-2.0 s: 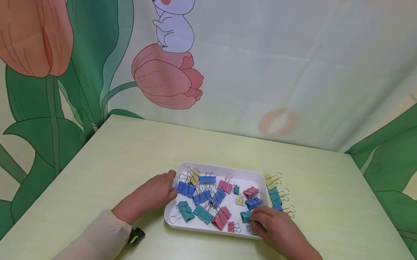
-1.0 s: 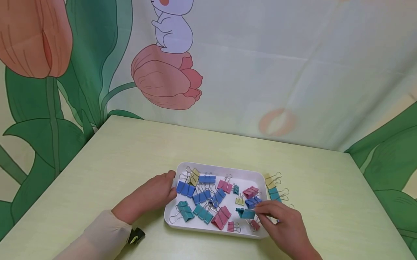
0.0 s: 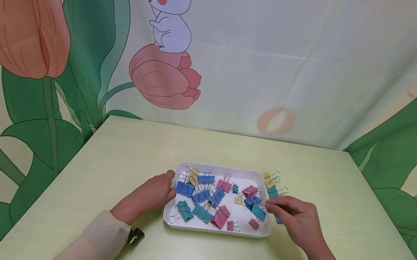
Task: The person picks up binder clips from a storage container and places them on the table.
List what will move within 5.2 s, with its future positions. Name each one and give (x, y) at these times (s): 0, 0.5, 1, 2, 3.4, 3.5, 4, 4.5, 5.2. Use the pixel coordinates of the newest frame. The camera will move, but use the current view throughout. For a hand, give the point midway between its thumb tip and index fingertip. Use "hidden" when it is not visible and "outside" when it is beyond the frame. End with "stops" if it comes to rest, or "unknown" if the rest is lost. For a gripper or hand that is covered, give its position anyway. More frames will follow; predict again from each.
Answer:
teal binder clip: (257, 212) (275, 194) (290, 189) (290, 194) (284, 198) (284, 198) (284, 198) (281, 193) (281, 193)
right hand: (257, 195) (275, 181) (289, 177) (289, 181) (283, 181) (284, 182) (285, 182) (285, 181) (262, 183)

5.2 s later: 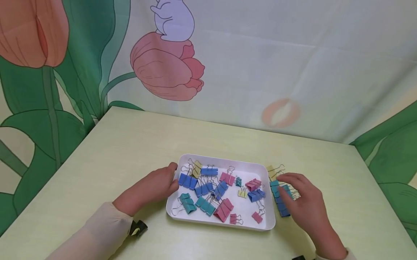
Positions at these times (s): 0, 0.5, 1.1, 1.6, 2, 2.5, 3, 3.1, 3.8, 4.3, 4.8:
blue binder clip: (256, 195) (256, 195) (253, 196) (253, 197) (253, 199) (251, 202) (248, 199) (248, 199) (255, 204) (267, 195) (277, 187)
right hand: (266, 177) (248, 189) (247, 193) (246, 194) (246, 193) (245, 194) (245, 193) (245, 193) (251, 192) (263, 183) (273, 174)

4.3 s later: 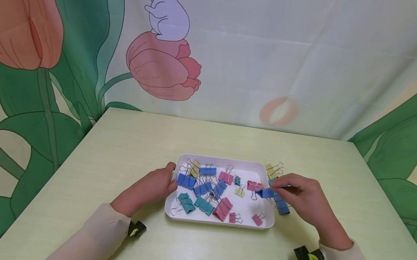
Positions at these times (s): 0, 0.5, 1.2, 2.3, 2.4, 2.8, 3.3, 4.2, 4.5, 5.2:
blue binder clip: (266, 194) (276, 185) (289, 182) (303, 198) (302, 201) (301, 204) (295, 207) (291, 208) stops
right hand: (262, 182) (272, 172) (285, 168) (297, 181) (295, 184) (295, 189) (291, 194) (287, 189) (287, 189) (288, 177)

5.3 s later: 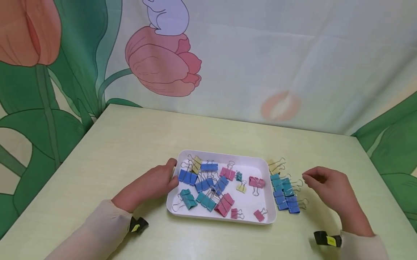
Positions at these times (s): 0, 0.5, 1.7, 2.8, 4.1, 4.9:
teal binder clip: (206, 201) (206, 201) (205, 203) (201, 199) (262, 164) (303, 162)
right hand: (287, 171) (241, 173) (199, 187) (199, 186) (265, 150) (300, 149)

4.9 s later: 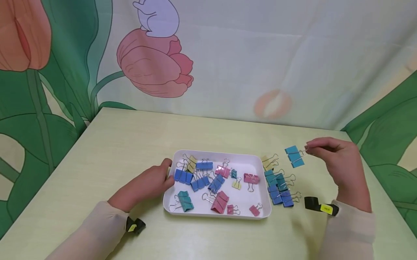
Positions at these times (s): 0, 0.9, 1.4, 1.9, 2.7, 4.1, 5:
teal binder clip: (295, 157) (302, 168) (297, 178) (294, 180) (290, 181) stops
right hand: (292, 145) (297, 155) (291, 163) (288, 165) (287, 164) (288, 146) (211, 164)

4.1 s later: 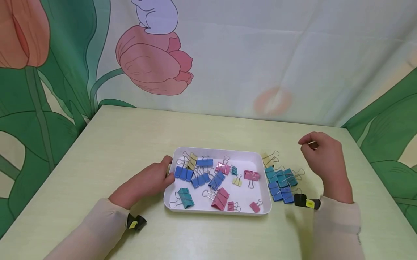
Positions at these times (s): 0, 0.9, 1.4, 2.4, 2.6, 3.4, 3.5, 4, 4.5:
teal binder clip: (186, 198) (186, 198) (186, 198) (187, 204) (188, 206) (183, 194) (187, 191) (229, 165) (295, 142)
right hand: (289, 143) (211, 161) (181, 181) (176, 195) (178, 191) (186, 185) (190, 183) (235, 159) (299, 138)

